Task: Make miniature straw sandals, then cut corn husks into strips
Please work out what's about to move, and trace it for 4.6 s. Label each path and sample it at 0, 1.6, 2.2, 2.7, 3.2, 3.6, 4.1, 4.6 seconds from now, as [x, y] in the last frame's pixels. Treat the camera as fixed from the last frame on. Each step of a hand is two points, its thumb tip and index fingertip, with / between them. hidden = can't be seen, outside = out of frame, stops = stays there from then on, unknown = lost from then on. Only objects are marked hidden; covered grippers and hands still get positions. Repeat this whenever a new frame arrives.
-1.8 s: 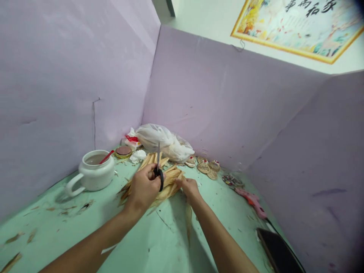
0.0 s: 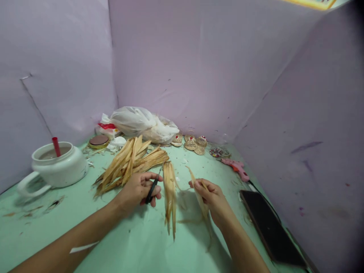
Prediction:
black-handled scissors: [154, 187] [136, 195] [136, 195] [136, 195] [136, 195] [136, 195] [136, 197] [136, 199]
bunch of corn husk strips: [202, 205] [326, 265] [192, 227] [192, 231] [192, 230] [192, 232] [203, 220] [204, 216]
wide corn husk: [170, 195] [163, 194] [170, 223] [166, 231] [174, 220] [172, 232] [205, 224] [203, 218]
short corn husk strip: hidden hidden hidden hidden [145, 216] [145, 225] stops
long corn husk strip: hidden hidden hidden hidden hidden hidden [153, 223] [164, 218]
left hand: [162, 190]/[161, 183] [170, 163]/[163, 169] [179, 186]/[173, 190] [187, 206]/[184, 199] [171, 186]/[167, 188] [183, 201]/[180, 200] [158, 184]/[156, 188] [138, 188]/[136, 191]
right hand: [192, 183]/[190, 190] [270, 195]/[257, 198] [184, 190]/[185, 192] [180, 196]/[184, 199] [186, 188]/[188, 195] [185, 190]/[187, 196] [195, 189]/[195, 192] [198, 185]/[193, 183]

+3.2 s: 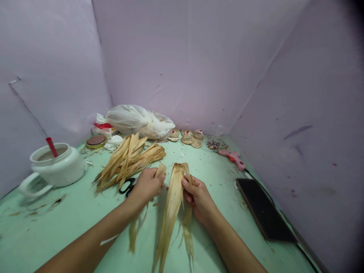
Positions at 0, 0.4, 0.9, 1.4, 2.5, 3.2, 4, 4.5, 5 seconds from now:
black-handled scissors: [129, 187] [129, 187] [132, 189] [134, 191] [127, 148] [165, 179] [165, 186] [164, 180] [168, 188]
bunch of corn husk strips: [188, 215] [188, 217] [199, 206] [199, 203] [200, 187] [210, 191] [203, 201] [205, 204] [205, 207]
wide corn husk: [172, 209] [171, 218] [201, 210] [199, 205] [193, 191] [206, 188] [192, 186] stops
left hand: [168, 177]/[164, 180] [179, 190]/[176, 190] [155, 177]/[153, 180] [136, 182]/[135, 184] [128, 155]/[132, 141] [168, 189]/[167, 185] [166, 196]/[165, 200] [166, 190]/[167, 189] [163, 195]/[164, 198]
right hand: [181, 178]/[184, 185] [180, 179]/[183, 186] [190, 178]/[191, 182] [192, 174]/[189, 173] [207, 166]/[205, 169] [200, 169]/[202, 177] [189, 177]/[195, 187] [190, 175]/[197, 185] [190, 177]/[198, 187]

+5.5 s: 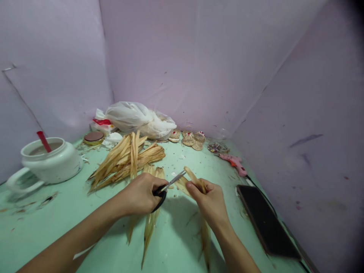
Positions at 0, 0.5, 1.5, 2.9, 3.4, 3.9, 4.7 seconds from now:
black-handled scissors: [164, 190] [145, 159] [162, 188] [166, 191] [166, 191] [147, 167] [176, 193]
bunch of corn husk strips: [204, 212] [197, 208] [210, 200] [203, 212] [206, 212] [205, 214] [196, 213]
short corn husk strip: [133, 224] [133, 224] [133, 224] [133, 224] [133, 224] [142, 201] [181, 202]
long corn husk strip: [151, 220] [151, 220] [201, 200] [199, 207] [199, 200] hidden hidden
left hand: [164, 198]/[165, 202] [155, 167]/[150, 159] [167, 197]/[166, 196] [164, 202]/[167, 200] [163, 203]/[167, 206] [150, 176]/[148, 173] [187, 211]/[184, 196]
right hand: [188, 183]/[198, 195] [176, 189]/[183, 186] [198, 179]/[199, 178] [185, 189]/[184, 194] [189, 189]/[190, 194] [189, 186]/[193, 190] [193, 178]/[183, 187]

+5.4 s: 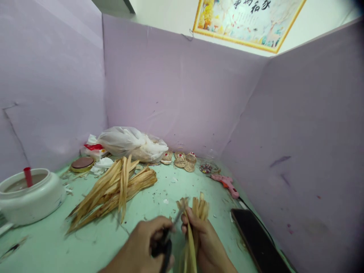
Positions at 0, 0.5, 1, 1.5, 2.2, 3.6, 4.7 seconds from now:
black-handled scissors: [167, 237] [160, 229] [160, 227] [160, 230] [124, 187] [162, 229] [156, 225]
bunch of corn husk strips: [195, 231] [196, 246] [198, 249] [196, 252] [206, 248] [190, 258] [195, 249]
short corn husk strip: [190, 235] [192, 251] [196, 250] hidden hidden hidden hidden
narrow corn husk strip: hidden hidden hidden hidden hidden outside [159, 259]
left hand: [167, 260]/[174, 239] [160, 244]/[167, 240] [155, 241]/[162, 247] [155, 243]/[167, 245] [123, 193]/[119, 194] [165, 239]/[166, 222] [148, 237]/[155, 242]
right hand: [188, 206]/[185, 222] [182, 212]/[181, 224] [182, 218]/[184, 234] [176, 223]/[182, 241] [182, 223]/[191, 224] [179, 214]/[176, 212] [178, 219]/[181, 232]

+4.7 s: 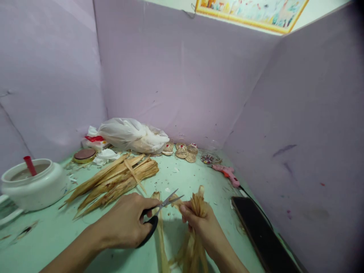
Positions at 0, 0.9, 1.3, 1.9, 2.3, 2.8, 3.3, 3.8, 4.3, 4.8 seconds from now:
black-handled scissors: [158, 210] [145, 186] [141, 185] [151, 210] [153, 209] [156, 212] [158, 213] [159, 210] [130, 174] [154, 188]
bunch of corn husk strips: [195, 231] [195, 243] [169, 243] [203, 229] [192, 219] [197, 231] [198, 232] [201, 235] [200, 224] [193, 233]
narrow corn husk strip: [161, 235] [161, 235] [158, 242] [188, 211] [180, 203] [187, 231] hidden hidden hidden hidden
left hand: [150, 221]/[157, 225] [143, 198]/[148, 197] [139, 194]/[142, 196] [141, 223]/[149, 225] [154, 226]/[156, 225] [148, 231]/[162, 221] [155, 230]/[161, 223] [156, 227]/[163, 216] [134, 180]/[130, 177] [150, 200]/[155, 187]
right hand: [179, 205]/[182, 217] [176, 209]/[181, 215] [163, 226]/[168, 222] [191, 207]/[194, 213] [192, 213]/[184, 200] [186, 196]/[182, 201] [181, 200]/[183, 213] [182, 203]/[186, 211] [186, 210]/[187, 206] [181, 199]/[177, 202]

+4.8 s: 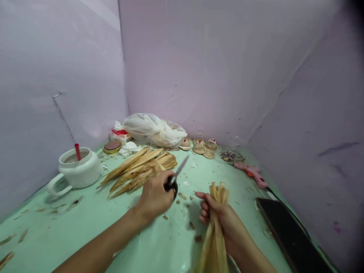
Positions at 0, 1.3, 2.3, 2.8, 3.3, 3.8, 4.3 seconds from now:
black-handled scissors: [174, 179] [187, 205] [200, 213] [171, 183] [149, 163] [156, 164] [158, 169]
bunch of corn husk strips: [216, 226] [223, 233] [235, 252] [262, 243] [249, 239] [228, 235] [227, 233]
left hand: [171, 190]/[175, 178] [181, 213]/[191, 213] [210, 240]/[207, 217] [177, 197]/[176, 183] [145, 168]/[146, 163] [151, 172]/[154, 163] [152, 176]/[155, 168]
right hand: [202, 193]/[198, 195] [209, 204]/[204, 201] [231, 206]/[233, 199] [264, 199]/[269, 194] [267, 191]/[248, 188] [221, 197]/[220, 197] [220, 196]/[224, 202]

